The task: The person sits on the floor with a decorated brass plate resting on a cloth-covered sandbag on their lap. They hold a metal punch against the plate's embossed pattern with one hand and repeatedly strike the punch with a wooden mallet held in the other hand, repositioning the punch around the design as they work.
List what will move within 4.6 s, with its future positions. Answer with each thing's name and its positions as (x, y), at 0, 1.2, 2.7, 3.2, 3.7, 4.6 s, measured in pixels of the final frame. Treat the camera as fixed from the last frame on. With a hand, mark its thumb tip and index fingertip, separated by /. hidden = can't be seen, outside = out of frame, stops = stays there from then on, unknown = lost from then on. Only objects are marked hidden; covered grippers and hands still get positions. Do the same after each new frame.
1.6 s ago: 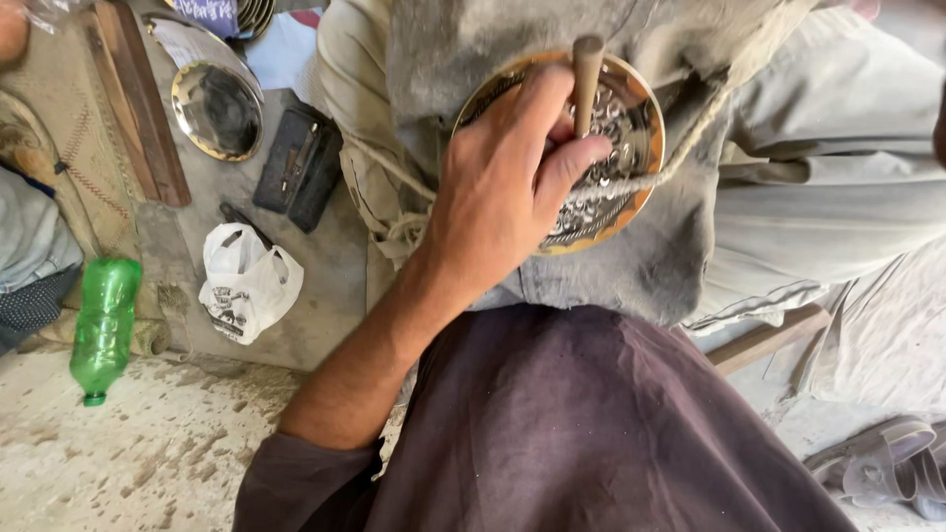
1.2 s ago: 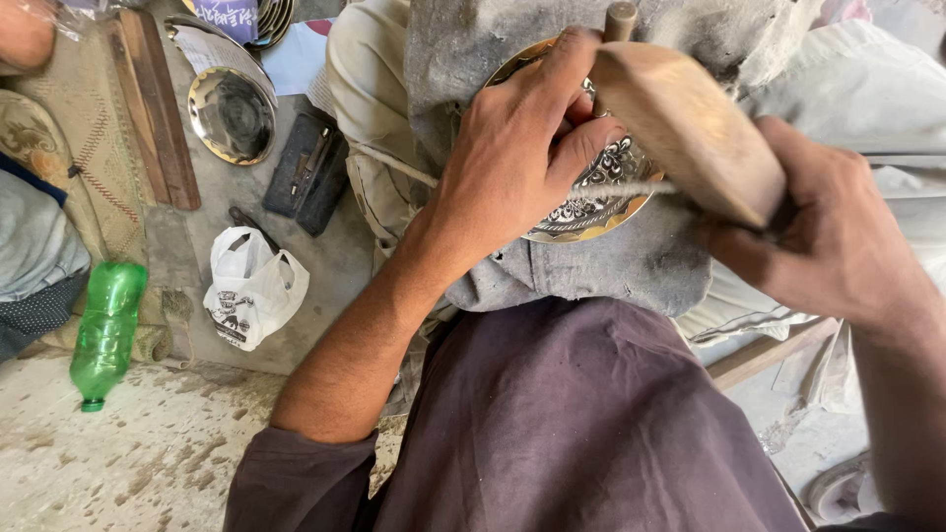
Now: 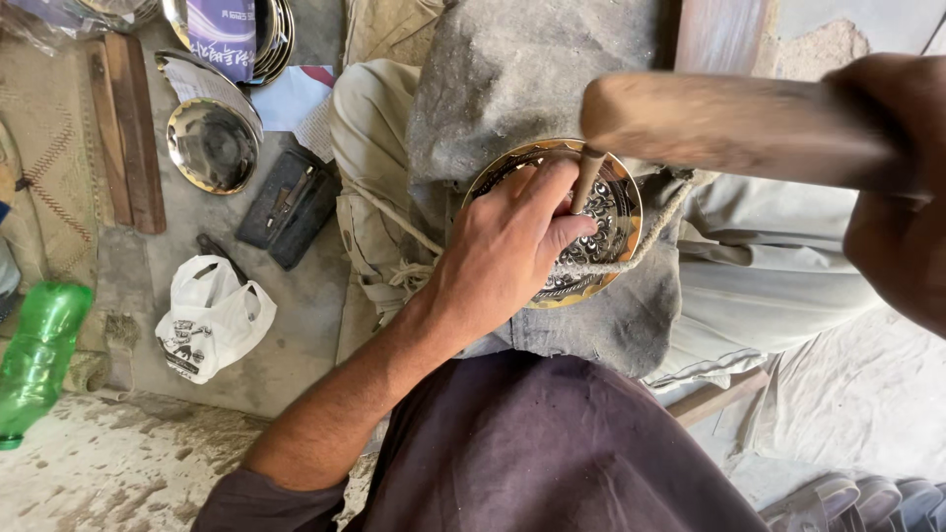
metal punch: (585, 180) (618, 195) (642, 218) (651, 222) (654, 230) (653, 242)
wooden mallet: (754, 130) (783, 169) (783, 236) (863, 281) (778, 246) (852, 327)
left hand: (596, 227)/(577, 177) (601, 234)/(613, 180) (587, 235)/(623, 201) (573, 220)/(625, 206) (583, 226)/(633, 214) (595, 231)/(636, 221)
right hand: (849, 150)/(860, 70) (882, 217)/(887, 174) (829, 298)/(849, 253) (791, 297)/(845, 242) (778, 309)/(840, 251) (746, 339)/(819, 292)

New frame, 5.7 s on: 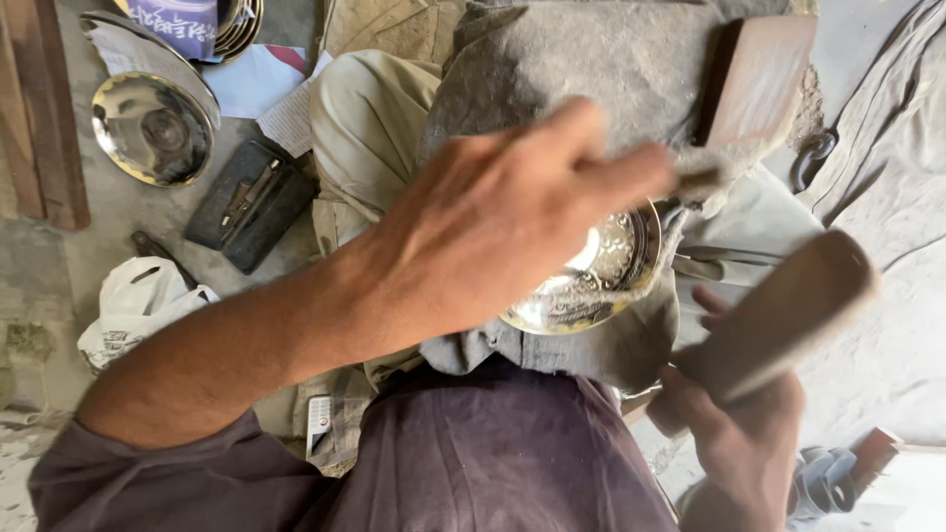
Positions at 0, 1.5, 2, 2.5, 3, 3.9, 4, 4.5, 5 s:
metal punch: (683, 180) (636, 215) (630, 225) (636, 233) (649, 240) (669, 248) (670, 252) (675, 254) (679, 263)
wooden mallet: (769, 328) (898, 193) (841, 212) (829, 240) (766, 248) (758, 278) (802, 327) (790, 359) (750, 316)
left hand: (593, 186)/(629, 175) (623, 264)/(633, 202) (616, 272)/(630, 211) (611, 274)/(642, 215) (612, 277)/(653, 220) (616, 268)/(667, 230) (615, 268)/(667, 233) (606, 256)/(670, 238) (618, 256)/(672, 241)
right hand: (678, 376)/(705, 326) (797, 283)/(838, 246) (822, 304)/(858, 248) (789, 325)/(823, 279) (770, 343)/(805, 305) (750, 361)/(784, 332) (750, 362)/(782, 333) (738, 371)/(771, 347) (728, 381)/(761, 362)

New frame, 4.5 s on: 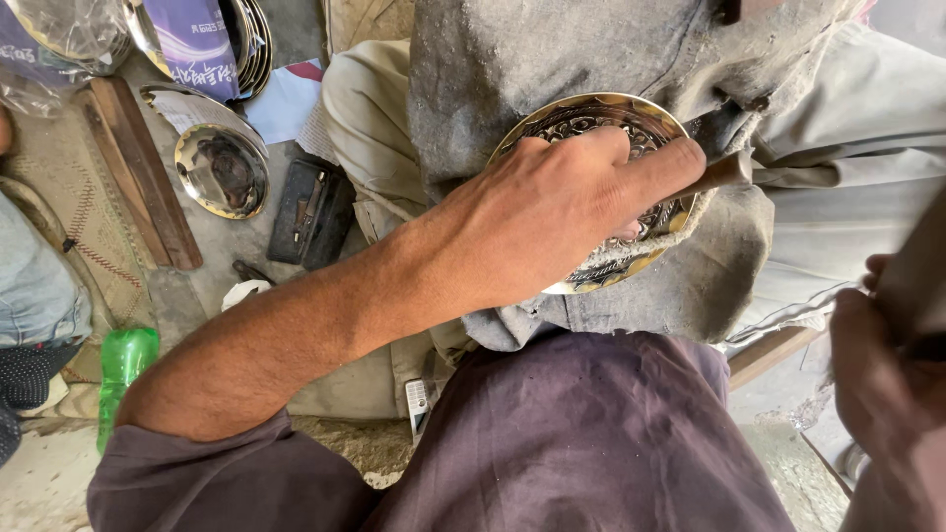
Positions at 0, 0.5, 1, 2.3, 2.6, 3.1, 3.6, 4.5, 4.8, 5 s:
metal punch: (702, 179) (708, 189) (706, 205) (709, 179) (517, 42) (429, 207) (576, 120) (597, 119) (595, 124) (605, 122)
wooden mallet: (916, 281) (850, 233) (887, 301) (808, 267) (884, 279) (834, 264) (879, 225) (818, 44) (855, 5) (854, 21)
left hand: (620, 199)/(690, 160) (630, 196)/(692, 164) (628, 195)/(705, 169) (638, 169)/(708, 142) (509, 98)/(483, 47) (472, 241)/(437, 229) (613, 155)/(573, 80) (624, 163)/(590, 92) (624, 168)/(594, 94) (626, 176)/(598, 104)
right hand: (840, 307)/(883, 270) (827, 321)/(872, 291) (804, 330)/(850, 309) (801, 341)/(847, 303) (807, 318)/(856, 294) (791, 301)/(830, 272) (805, 278)/(855, 245) outside outside outside

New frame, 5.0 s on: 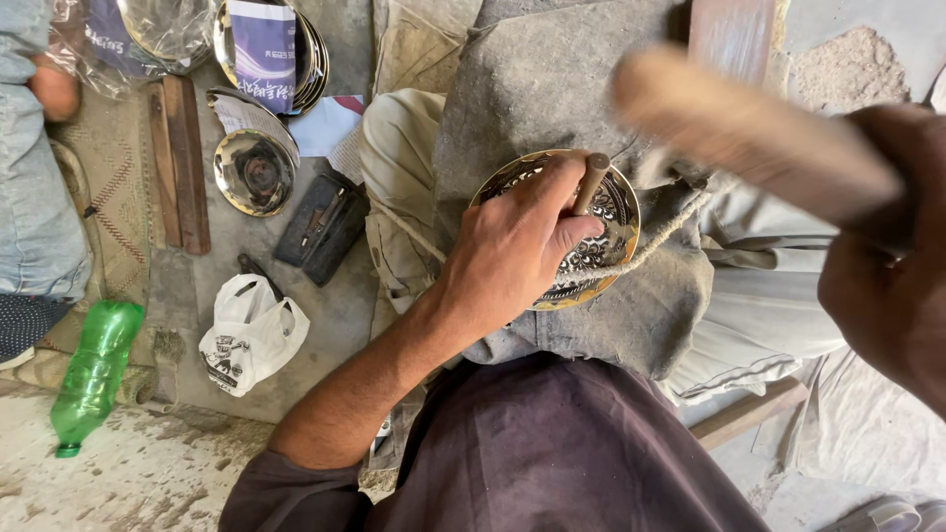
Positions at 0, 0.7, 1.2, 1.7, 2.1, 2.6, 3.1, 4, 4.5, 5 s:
metal punch: (588, 186) (605, 199) (616, 197) (628, 201) (634, 201) (639, 217) (643, 222) (648, 231) (653, 243) (654, 241)
wooden mallet: (769, 145) (831, 143) (759, 186) (879, 156) (886, 197) (777, 226) (856, 227) (858, 284) (749, 270) (806, 291)
left hand: (600, 231)/(584, 171) (605, 237)/(608, 182) (611, 236)/(614, 183) (604, 233)/(627, 181) (602, 229)/(626, 184) (603, 214)/(635, 191) (600, 228)/(641, 196) (604, 227)/(656, 202) (611, 234)/(656, 213) (615, 213)/(656, 202)
right hand: (854, 205)/(837, 135) (845, 235)/(840, 175) (843, 242)/(852, 182) (843, 267)/(867, 216) (826, 273)/(854, 242) (812, 283)/(847, 248) (783, 286)/(832, 233) (762, 313)/(820, 280) (725, 315)/(794, 269) (752, 348)/(810, 300)

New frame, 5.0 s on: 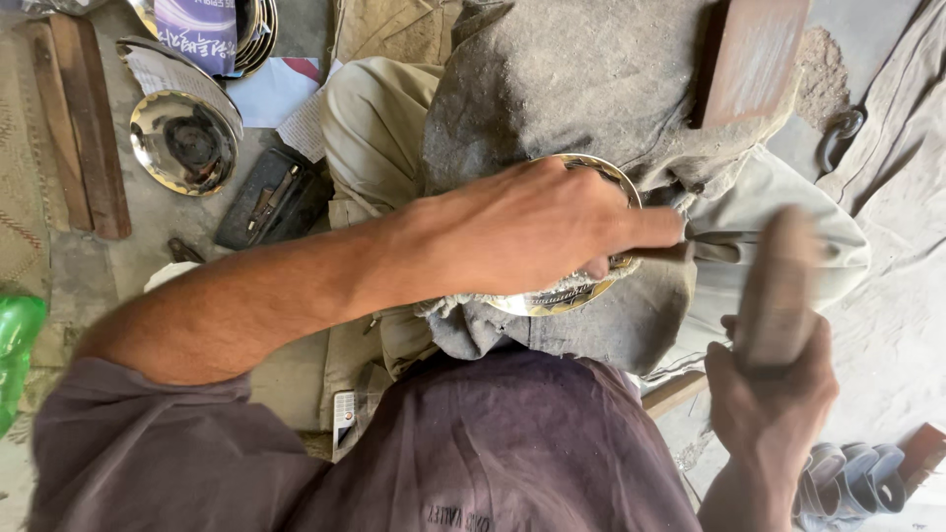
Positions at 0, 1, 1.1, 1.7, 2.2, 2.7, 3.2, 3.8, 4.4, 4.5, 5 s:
metal punch: (658, 253) (482, 258) (460, 244) (589, 178) (581, 183) (582, 185) (588, 193) (593, 194) (608, 206) (610, 209) (619, 221)
wooden mallet: (778, 296) (749, 323) (748, 321) (847, 229) (737, 157) (778, 140) (796, 145) (751, 177) (751, 197) (784, 201) (810, 197)
left hand: (619, 220)/(662, 212) (481, 273)/(461, 264) (486, 260)/(462, 245) (609, 217)/(594, 156) (599, 221)/(582, 167) (599, 224)/(586, 173) (595, 234)/(585, 180) (594, 247)/(590, 186) (598, 250)/(607, 194) (600, 255)/(612, 194) (602, 257)/(620, 206)
right hand: (725, 347)/(780, 304) (706, 334)/(727, 317) (705, 333)/(727, 316) (764, 293)/(828, 256) (841, 209)/(842, 144) (850, 225)/(856, 156) (815, 237)/(846, 170) (797, 253)/(833, 187) (798, 260)/(839, 209) (789, 266)/(826, 213) (776, 274)/(820, 231)

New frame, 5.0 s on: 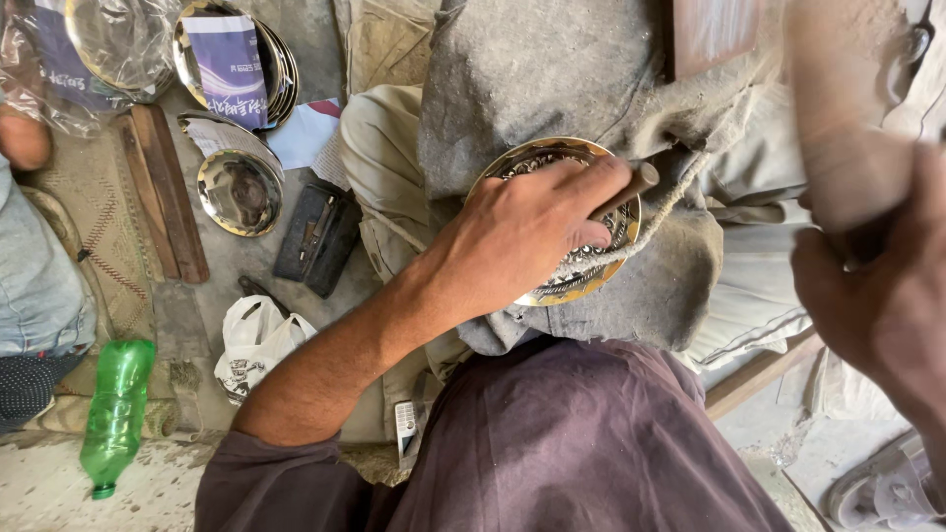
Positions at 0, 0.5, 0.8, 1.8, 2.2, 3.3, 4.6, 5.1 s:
metal punch: (624, 194) (631, 196) (636, 206) (645, 211) (641, 221) (487, 243) (572, 173) (582, 178)
wooden mallet: (846, 133) (804, 180) (784, 203) (856, 232) (845, 230) (782, 295) (720, 125) (722, 129)
left hand: (613, 233)/(621, 177) (608, 233)/(635, 172) (613, 243)/(639, 178) (596, 232)/(642, 192) (592, 234)/(645, 194) (497, 260)/(469, 237) (597, 211)/(567, 180) (600, 216)/(572, 173)
right hand: (821, 225)/(864, 169) (803, 249)/(839, 195) (808, 262)/(835, 217) (780, 296)/(810, 264) (750, 282)/(805, 231) (740, 306)/(771, 289) (867, 130)/(846, 48) (863, 155)/(868, 59)

